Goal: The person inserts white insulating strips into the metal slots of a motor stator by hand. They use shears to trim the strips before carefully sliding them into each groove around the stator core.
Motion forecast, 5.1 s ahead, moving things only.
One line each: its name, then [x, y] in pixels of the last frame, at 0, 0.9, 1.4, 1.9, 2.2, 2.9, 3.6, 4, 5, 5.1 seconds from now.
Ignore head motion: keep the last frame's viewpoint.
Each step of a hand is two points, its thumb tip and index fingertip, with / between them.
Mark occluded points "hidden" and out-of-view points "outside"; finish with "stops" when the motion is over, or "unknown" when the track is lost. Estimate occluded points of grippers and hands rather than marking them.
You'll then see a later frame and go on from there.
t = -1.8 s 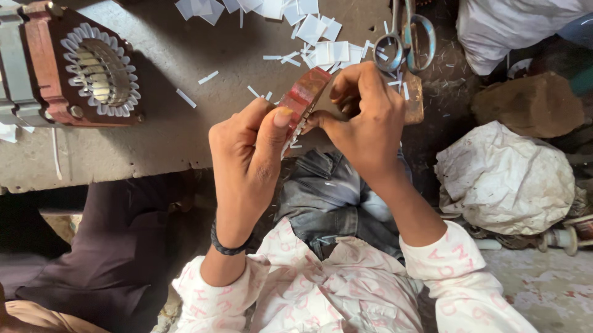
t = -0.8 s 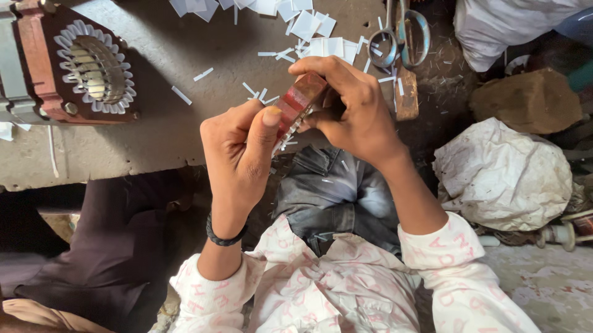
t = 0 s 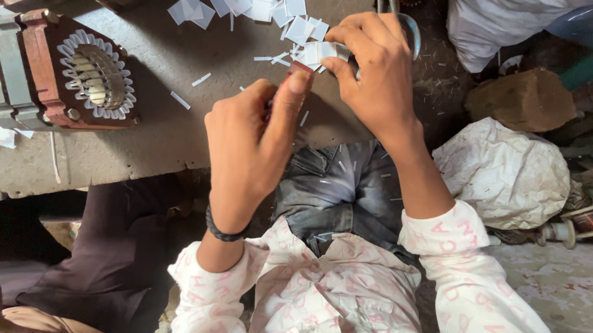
red stator core: [295, 76] [288, 113] [288, 113] [288, 113] [292, 112] [300, 108] [296, 112] stops
white insulating piece: [324, 52] [340, 165] [347, 177] [349, 170] [315, 137] [302, 132] hidden hidden hidden hidden
white insulating piece: hidden [349, 65] [349, 65] [349, 65] [349, 65] [349, 65] [349, 65] [348, 132] [337, 177] [338, 173]
left hand: [300, 77]/[279, 116] [341, 176]/[329, 152] [338, 181]/[340, 172] [334, 179]/[333, 166] [322, 81]/[322, 58] [289, 107]/[302, 80] [308, 92]/[325, 74] [292, 194]/[287, 154] [327, 187]/[335, 181] [327, 183]/[332, 177]
right hand: [331, 62]/[336, 45] [347, 145]/[341, 141] [367, 169]/[358, 166] [361, 164]/[359, 160] [324, 138]/[327, 131] [307, 136]/[310, 123] [346, 94]/[365, 67] [348, 147]/[354, 139] [341, 174]/[347, 165] [341, 171]/[350, 159]

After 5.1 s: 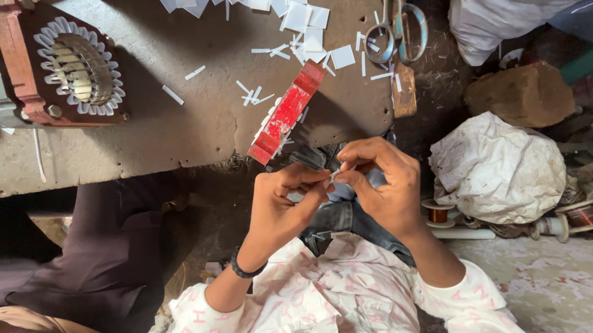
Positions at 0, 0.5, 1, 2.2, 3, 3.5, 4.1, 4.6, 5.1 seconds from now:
red stator core: [287, 113] [287, 113] [287, 113] [294, 107] [285, 112] [285, 112] [285, 112] [303, 83] [308, 76]
white insulating piece: [335, 174] [336, 177] [325, 148] hidden hidden hidden hidden hidden hidden
white insulating piece: [343, 57] [343, 57] [343, 57] [343, 57] [341, 160] [341, 180] [334, 161] [314, 110] [314, 109]
left hand: [323, 182]/[329, 176] [326, 185]/[332, 180] [249, 176]/[250, 160] [243, 153]/[281, 133] [303, 195]/[298, 186] [332, 184]/[333, 176] [288, 178]/[291, 168] [267, 126]/[280, 110] [274, 119]/[276, 117]
right hand: [338, 170]/[347, 158] [344, 177]/[343, 171] [332, 146]/[337, 140] [293, 106]/[341, 78] [351, 157]/[349, 155] [358, 171]/[351, 169] [343, 153]/[343, 149] [324, 109]/[328, 102] [319, 117]/[327, 100]

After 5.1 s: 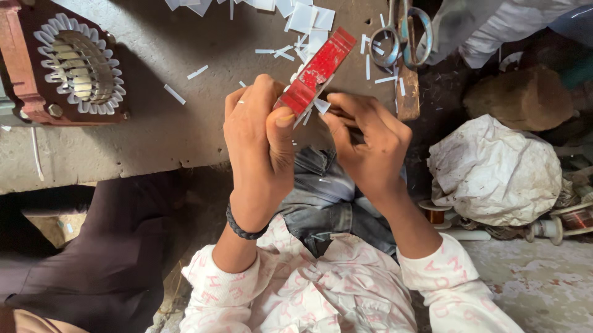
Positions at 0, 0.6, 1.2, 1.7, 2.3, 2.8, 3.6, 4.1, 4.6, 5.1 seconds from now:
red stator core: [317, 72] [301, 105] [293, 115] [293, 115] [293, 115] [293, 115] [322, 66] [328, 55] [304, 73] [289, 112]
white insulating piece: hidden hidden [345, 102] [337, 113] [348, 179] [323, 184] [325, 94] [327, 92] hidden hidden
left hand: [285, 113]/[284, 112] [266, 153]/[282, 123] [235, 177]/[225, 128] [264, 192]/[266, 178] [338, 186]/[338, 177] [316, 191]/[317, 189] [306, 103]/[289, 106] [322, 84]/[302, 84] [270, 102]/[270, 98] [253, 162]/[273, 127]
right hand: [325, 113]/[335, 97] [339, 78]/[339, 50] [331, 136]/[347, 103] [331, 150]/[339, 115] [358, 171]/[359, 167] [345, 185]/[332, 181] [336, 93]/[338, 86] [334, 95]/[342, 87] [330, 68]/[359, 52] [331, 84]/[320, 55]

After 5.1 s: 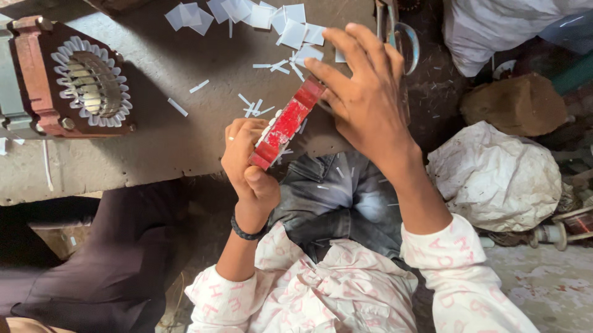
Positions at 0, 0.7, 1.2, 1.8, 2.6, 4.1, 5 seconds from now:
red stator core: [287, 123] [290, 123] [290, 123] [290, 123] [300, 108] [289, 121] [289, 121]
white insulating piece: [309, 56] [340, 172] [343, 182] [325, 185] hidden hidden hidden
white insulating piece: hidden [294, 34] [294, 34] [294, 34] [294, 34] [294, 34] [351, 186]
left hand: [252, 172]/[271, 137] [317, 193]/[310, 180] [336, 187]/[333, 177] [317, 189]/[324, 185] [270, 143]/[284, 100] [246, 174]/[226, 136] [341, 192]/[343, 180]
right hand: [326, 95]/[315, 68] [340, 168]/[350, 163] [357, 173]/[354, 172] [341, 185]/[332, 176] [312, 121]/[315, 113] [279, 36]/[305, 8] [356, 179]/[360, 170]

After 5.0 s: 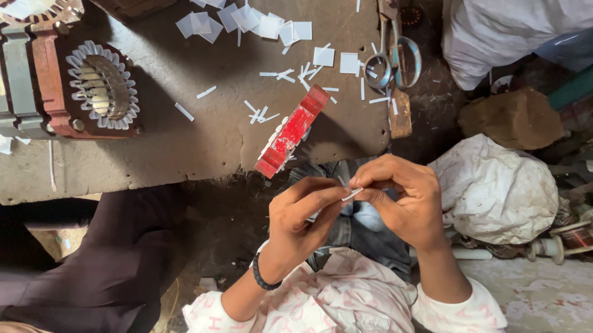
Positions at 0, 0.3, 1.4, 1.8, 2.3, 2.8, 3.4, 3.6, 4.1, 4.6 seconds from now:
red stator core: [293, 130] [293, 130] [308, 109] [310, 112] [312, 113] [293, 117] [340, 81] [317, 109] stops
white insulating piece: [352, 194] [338, 200] [321, 142] hidden hidden hidden hidden hidden hidden hidden
white insulating piece: [323, 56] [323, 56] [323, 56] [323, 56] [323, 56] [323, 56] [344, 144] [346, 146] [344, 177] [336, 189]
left hand: [343, 201]/[345, 188] [335, 207]/[338, 199] [303, 113]/[285, 146] [310, 118]/[283, 152] [307, 127]/[276, 158] [278, 111]/[269, 138] [335, 60]/[315, 63] [307, 153]/[305, 161] [334, 183]/[331, 175] [325, 193]/[331, 190]
right hand: [357, 187]/[361, 179] [359, 192]/[351, 191] [326, 139]/[333, 134] [311, 136]/[314, 129] [308, 125]/[338, 117] [327, 84]/[330, 50] [342, 153]/[348, 134] [347, 150]/[351, 137] [348, 173]/[359, 161] [350, 186]/[346, 181]

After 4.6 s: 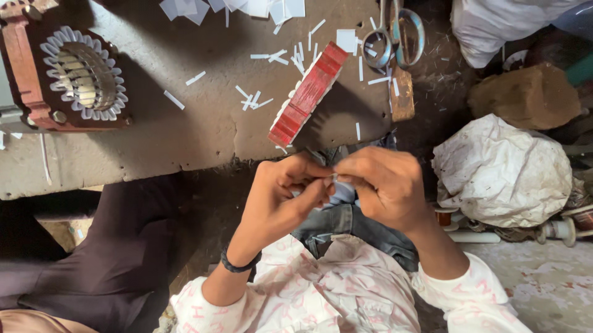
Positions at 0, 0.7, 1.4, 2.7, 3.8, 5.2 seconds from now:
white insulating piece: [335, 177] [324, 150] [313, 120] hidden hidden hidden
white insulating piece: [346, 40] [346, 40] [346, 40] [349, 172] [330, 138] hidden
left hand: [324, 181]/[329, 178] [357, 64]/[350, 51] [313, 77]/[318, 74] [339, 184]/[327, 161] [281, 158]/[274, 148] [283, 150]/[274, 83]
right hand: [350, 174]/[345, 168] [331, 124]/[333, 116] [319, 123]/[325, 112] [361, 168]/[363, 162] [337, 136]/[341, 132] [350, 42]/[333, 13]

